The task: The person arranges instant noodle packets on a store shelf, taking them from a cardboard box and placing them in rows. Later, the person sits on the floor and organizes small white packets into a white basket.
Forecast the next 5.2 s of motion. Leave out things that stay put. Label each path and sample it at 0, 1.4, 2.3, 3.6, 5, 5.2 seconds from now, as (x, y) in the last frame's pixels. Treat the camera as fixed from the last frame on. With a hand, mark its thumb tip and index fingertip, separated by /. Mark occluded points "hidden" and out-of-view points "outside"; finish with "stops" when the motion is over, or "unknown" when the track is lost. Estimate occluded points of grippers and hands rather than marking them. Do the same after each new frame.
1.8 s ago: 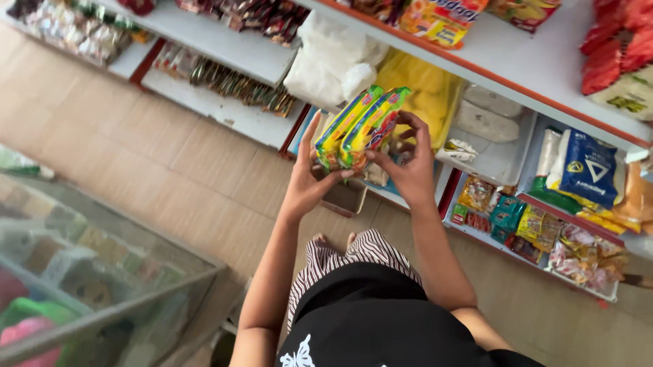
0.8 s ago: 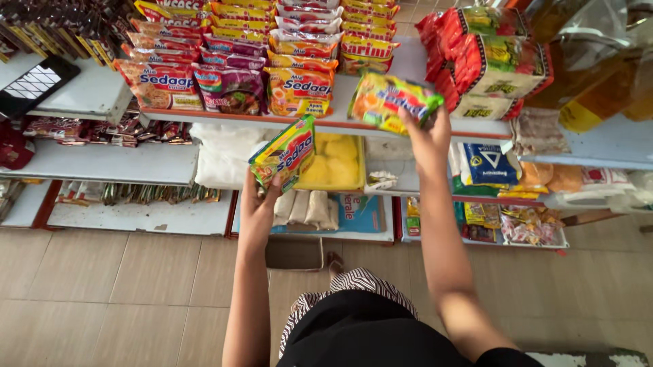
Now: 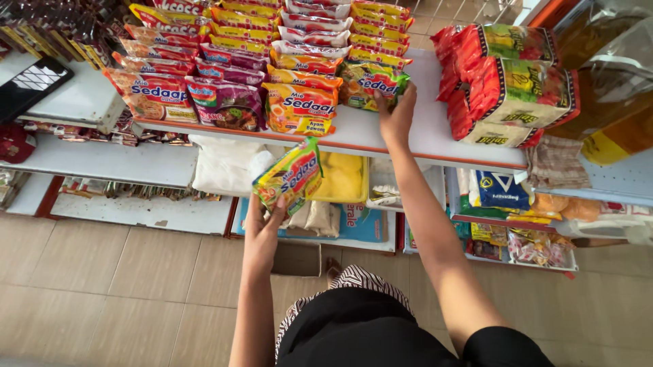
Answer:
green and yellow noodle packet: (290, 175) (380, 135) (372, 97) (371, 105) hidden hidden
Mi Goreng cardboard box: (296, 259) (296, 259) (296, 259) (296, 259) (275, 254) (266, 254)
left hand: (281, 200)/(273, 181) (304, 195)/(304, 168) (313, 202)/(321, 188) (291, 235)/(299, 223) (283, 309)/(270, 301) (284, 305)/(263, 294)
right hand: (376, 91)/(405, 79) (390, 153)/(401, 134) (373, 103)/(405, 86) (365, 111)/(410, 92) (314, 274)/(310, 271) (303, 276)/(299, 273)

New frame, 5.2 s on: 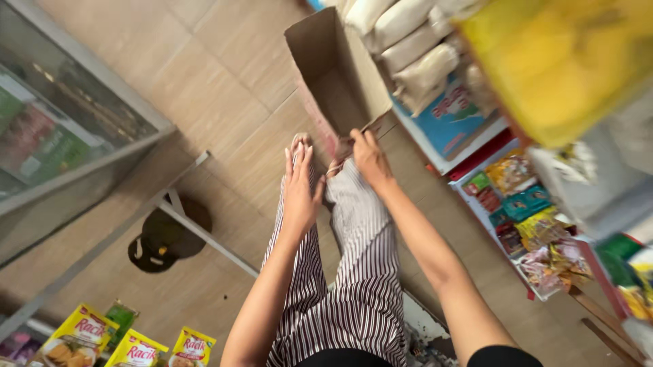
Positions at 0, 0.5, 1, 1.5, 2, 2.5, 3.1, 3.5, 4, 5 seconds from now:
Mi Goreng cardboard box: (337, 80) (357, 175) outside outside outside outside outside outside outside (475, 285)
left hand: (324, 181)/(309, 147) (334, 225)/(341, 206) (386, 345)/(407, 358) outside outside outside outside outside (516, 355)/(509, 332) (439, 270)/(441, 257)
right hand: (358, 147)/(355, 137) (368, 257)/(378, 244) outside outside outside outside outside outside outside (483, 286)/(486, 288)

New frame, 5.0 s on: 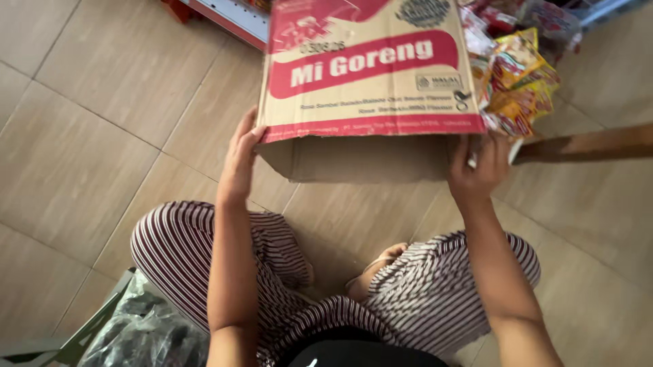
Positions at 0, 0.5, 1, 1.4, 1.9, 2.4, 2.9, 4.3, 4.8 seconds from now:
Mi Goreng cardboard box: (369, 82) (310, 1) (370, 118) (368, 140) (367, 141) (367, 140) (366, 146) (373, 130) (372, 133)
white plastic basket: (452, 6) (452, 6) (452, 6) (452, 6) (452, 6) (452, 6) (452, 6) (452, 6) outside
left hand: (256, 129)/(259, 107) (104, 56)/(120, 7) (294, 177)/(266, 94) (340, 177)/(308, 119) (364, 170)/(315, 121) (365, 169)/(335, 111) (360, 157)/(340, 112) (393, 119)/(376, 68) (338, 108)/(329, 42)
right hand: (465, 133)/(476, 130) (474, 26)/outside (458, 164)/(469, 96) (412, 163)/(431, 125) (412, 159)/(425, 108) (395, 166)/(411, 106) (390, 167)/(403, 108) (430, 89)/(461, 59) (437, 49)/(433, 27)

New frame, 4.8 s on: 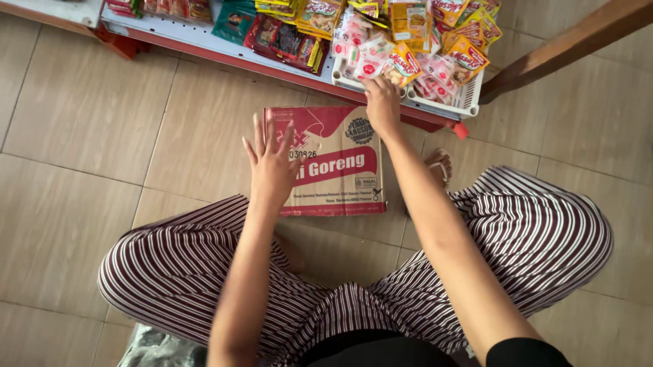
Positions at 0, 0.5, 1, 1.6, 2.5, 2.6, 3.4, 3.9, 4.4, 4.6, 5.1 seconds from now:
white plastic basket: (369, 49) (367, 71) (361, 78) (365, 76) (366, 76) (367, 77) (366, 75) (369, 78) (354, 121) (349, 127) (328, 155)
orange seasoning sachets: (402, 66) (402, 66) (402, 66) (378, 91) (451, 45) (451, 46) (453, 49) (453, 49) hidden hidden hidden
yellow seasoning sachets: (369, 10) (369, 10) (369, 10) (369, 10) (369, 10) (369, 10) (412, 44) (444, 44) stops
left hand: (303, 160)/(292, 121) (306, 149)/(291, 124) (323, 137)/(313, 112) (332, 130)/(323, 106) (335, 132)/(329, 106) (335, 132)/(328, 106) (331, 134)/(327, 110) (325, 125)/(319, 104) (306, 135)/(315, 151) (303, 146)/(305, 144) (287, 167)/(284, 169)
right hand: (365, 96)/(361, 82) (360, 124)/(356, 113) (371, 118)/(378, 103) (368, 106)/(394, 81) (461, 57)/(489, 63) (458, 66)/(483, 60) (422, 51)/(430, 39) (404, 114)/(411, 110) (386, 140)/(391, 135) (378, 146)/(380, 140) (353, 171)/(356, 163)

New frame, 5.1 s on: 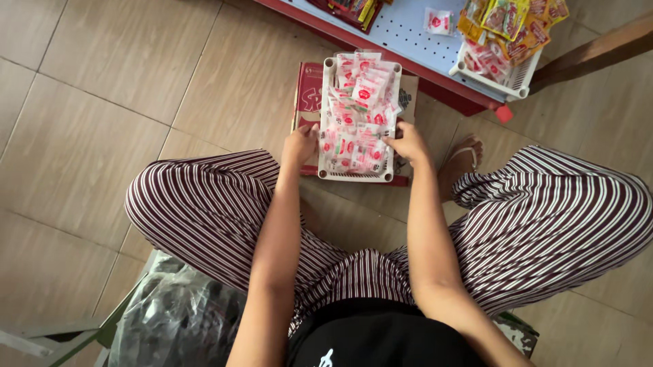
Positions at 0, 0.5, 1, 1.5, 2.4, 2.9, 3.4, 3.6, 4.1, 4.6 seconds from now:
white plastic basket: (359, 120) (346, 99) (344, 97) stops
bunch of small white and red packets: (349, 124) (349, 124) (349, 124) (349, 124) (325, 102) (333, 93) (412, 4) (410, 11) (413, 26) (413, 26)
bunch of small white and red packets: (359, 156) (359, 156) (359, 156) (359, 156) (359, 156) (359, 156) (359, 156) (359, 156) (359, 156) (332, 128)
left hand: (317, 125)/(313, 128) (310, 110)/(306, 104) (302, 101)/(303, 109) (301, 85)/(302, 72) (287, 79)/(294, 68) (288, 79)/(296, 71) (300, 81)/(306, 74) (304, 81)/(309, 76) (310, 84)/(315, 79) (318, 88)/(323, 83)
right hand: (383, 140)/(387, 132) (372, 114)/(378, 106) (370, 112)/(379, 103) (355, 105)/(377, 78) (326, 140)/(313, 85) (329, 114)/(320, 82) (400, 22)/outside (404, 40)/(405, 4) (380, 92)/(386, 74) (351, 143)/(353, 118)

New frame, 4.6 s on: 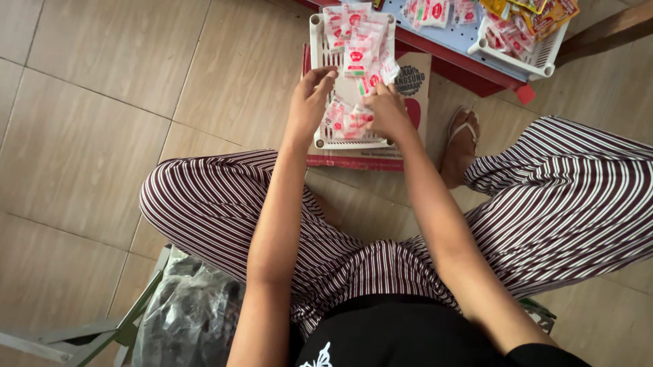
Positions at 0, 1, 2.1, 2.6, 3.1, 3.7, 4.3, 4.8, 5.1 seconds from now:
bunch of small white and red packets: (349, 120) (345, 121) (408, 44) outside stops
bunch of small white and red packets: (361, 51) (361, 51) (361, 51) (361, 51) (361, 51) (359, 51) (355, 95) (403, 72) (391, 85)
left hand: (330, 76)/(335, 70) (332, 100)/(323, 82) (336, 79)/(319, 50) (340, 81)/(329, 56) (333, 80)/(327, 59) (305, 65)/(305, 50) (322, 61)/(322, 47) (387, 90)/(362, 53) (378, 99)/(361, 74)
right hand: (363, 131)/(364, 105) (340, 133)/(351, 107) (407, 51)/(417, 42) (453, 11)/outside (393, 50)/(397, 34) (356, 66)/(376, 10) (353, 105)/(367, 84) (397, 88)/(410, 61) (407, 76)/(408, 59)

